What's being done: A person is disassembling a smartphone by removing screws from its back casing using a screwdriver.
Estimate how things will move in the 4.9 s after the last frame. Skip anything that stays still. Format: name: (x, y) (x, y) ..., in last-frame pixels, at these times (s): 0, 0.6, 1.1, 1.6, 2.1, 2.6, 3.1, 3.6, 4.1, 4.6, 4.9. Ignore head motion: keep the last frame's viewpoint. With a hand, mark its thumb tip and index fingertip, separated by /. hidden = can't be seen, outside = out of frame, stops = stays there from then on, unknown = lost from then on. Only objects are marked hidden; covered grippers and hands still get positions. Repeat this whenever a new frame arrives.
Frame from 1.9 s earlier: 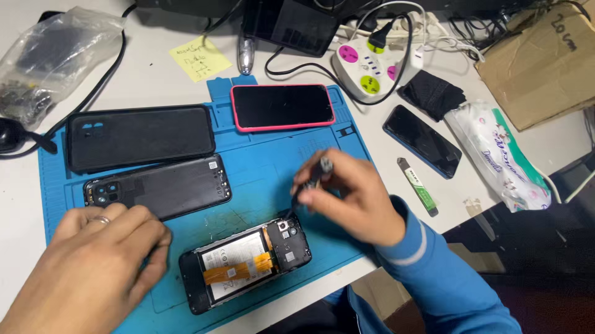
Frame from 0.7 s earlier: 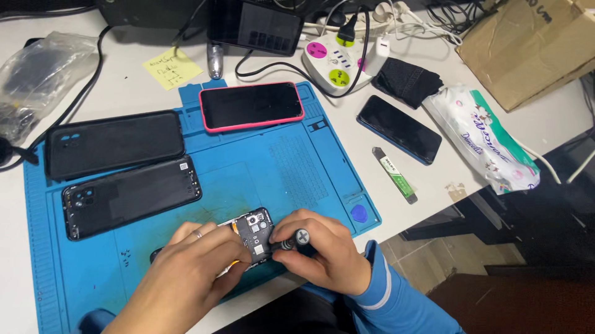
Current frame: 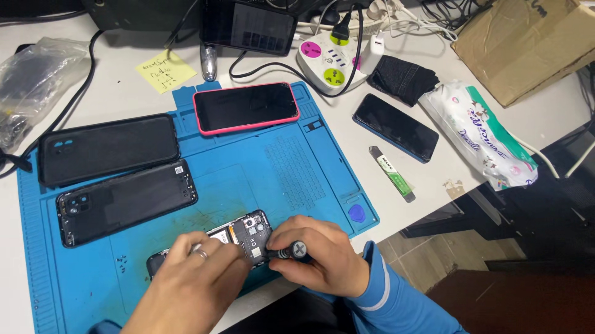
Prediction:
black precision screwdriver: (284, 252) (285, 254) (283, 249) (270, 248) (263, 252) (259, 253) (255, 252) (257, 258) (252, 266) (242, 267) (250, 256)
left hand: (243, 259)/(241, 270) (243, 276)/(241, 270) (217, 277)/(250, 256) (228, 280)/(243, 257) (227, 281)/(244, 256) (228, 283)/(244, 256) (225, 281)/(246, 256) (228, 283)/(248, 255) (228, 288)/(245, 266) (230, 281)/(244, 262) (226, 283)/(241, 254)
right hand: (270, 263)/(275, 245) (270, 265)/(275, 249) (270, 260)/(273, 244) (256, 259)/(261, 246) (249, 262)/(254, 251) (246, 261)/(267, 248) (256, 260)/(248, 243) (255, 258)/(251, 259) (247, 272)/(256, 260) (248, 257)/(241, 264) (234, 270)/(255, 248)

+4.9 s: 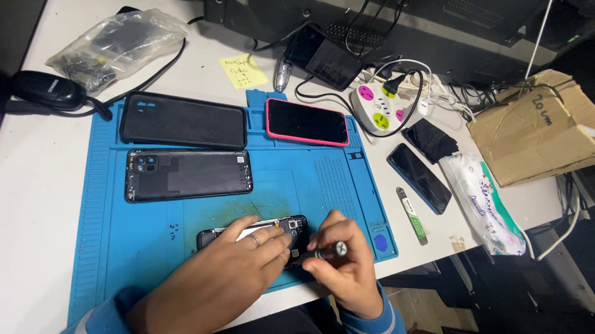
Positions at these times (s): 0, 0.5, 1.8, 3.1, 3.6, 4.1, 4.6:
black precision screwdriver: (319, 254) (321, 254) (320, 256) (368, 226) stops
left hand: (274, 276)/(289, 253) (274, 273)/(287, 254) (276, 273)/(286, 255) (163, 230)/(161, 232) (168, 229)/(164, 228) (156, 222)/(162, 221) (155, 221)/(162, 216)
right hand: (306, 263)/(321, 248) (324, 257)/(318, 248) (326, 257)/(317, 253) (378, 222)/(376, 219) stops

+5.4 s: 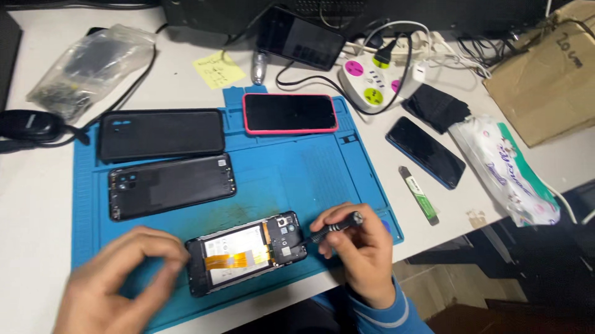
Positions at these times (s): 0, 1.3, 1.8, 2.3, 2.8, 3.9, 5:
black precision screwdriver: (328, 231) (333, 240) (332, 239) (330, 239) (330, 239) (329, 242) (313, 254)
left hand: (177, 261)/(181, 266) (295, 258)/(293, 263) (286, 261)/(289, 258) (285, 274)/(292, 268) (283, 279)/(292, 263) (272, 276)/(286, 255) (268, 275)/(283, 256)
right hand: (331, 231)/(332, 224) (321, 247)/(323, 238) (320, 246)/(322, 239) (318, 244)/(322, 236) (318, 245)/(322, 236) (320, 248)/(321, 237) (324, 249)/(304, 251)

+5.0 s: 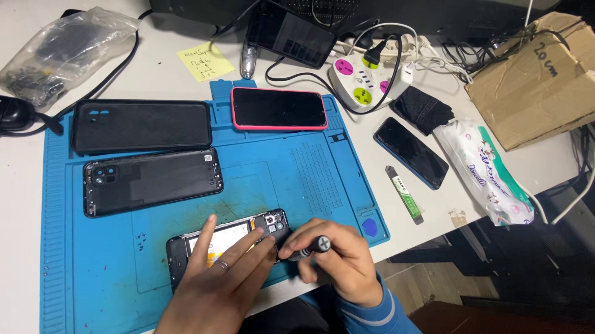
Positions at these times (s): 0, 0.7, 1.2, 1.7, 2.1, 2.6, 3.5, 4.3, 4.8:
right hand: (318, 245)/(296, 247) (302, 249)/(311, 238) (314, 243)/(300, 230) (309, 251)/(307, 246) (307, 254)/(308, 247) (298, 258)/(310, 247) (311, 257)/(303, 237) (315, 260)/(300, 245) (309, 256)/(301, 252)

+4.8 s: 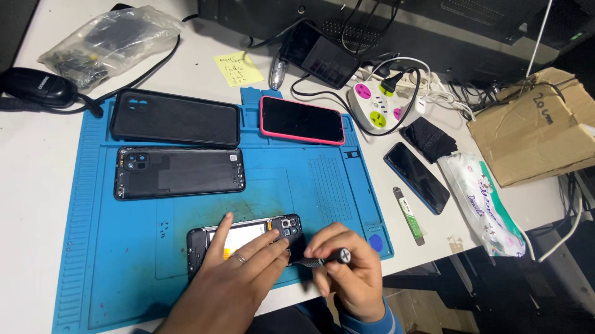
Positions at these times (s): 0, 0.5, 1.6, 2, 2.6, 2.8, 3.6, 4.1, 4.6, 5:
black precision screwdriver: (320, 261) (325, 258) (367, 228) (366, 228) (363, 229) (364, 229) (352, 243) (360, 240) stops
left hand: (269, 274)/(289, 254) (271, 276)/(289, 256) (145, 223)/(148, 215) (159, 226)/(158, 221) (163, 226)/(163, 225) (150, 224)/(154, 222) (287, 261)/(292, 257) (306, 254)/(307, 257) (310, 257)/(310, 260) (312, 257)/(312, 258)
right hand: (329, 260)/(320, 256) (323, 260)/(333, 254) (389, 217)/(380, 218) (386, 216)/(378, 219) (383, 216)/(375, 218) (383, 216)/(375, 219) (357, 234)/(354, 238) (372, 231)/(369, 233) (375, 230)/(371, 233) (377, 231)/(371, 232)

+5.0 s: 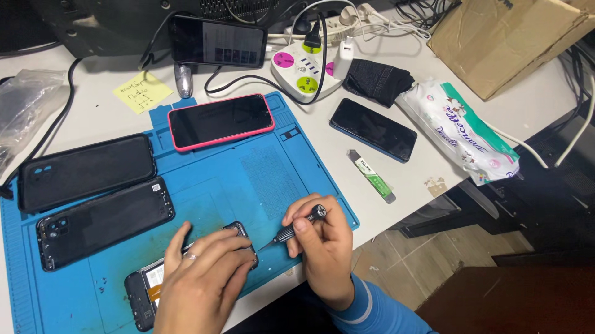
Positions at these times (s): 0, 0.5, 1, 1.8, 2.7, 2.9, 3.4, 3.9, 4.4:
black precision screwdriver: (291, 230) (279, 242) (270, 246) (258, 238) (257, 245) (252, 251) (257, 242) (254, 251) (251, 238)
left hand: (251, 263)/(255, 263) (248, 292)/(250, 263) (241, 288)/(247, 264) (230, 288)/(242, 265) (233, 289)/(242, 268) (235, 287)/(243, 268) (233, 286)/(243, 266) (230, 290)/(242, 265) (240, 285)/(244, 267)
right hand: (301, 217)/(299, 219) (280, 231)/(282, 235) (271, 236)/(274, 238) (250, 242)/(273, 234) (253, 248)/(253, 240) (257, 249)/(255, 247) (257, 240)/(276, 237) (247, 259)/(264, 248) (255, 237)/(247, 230)

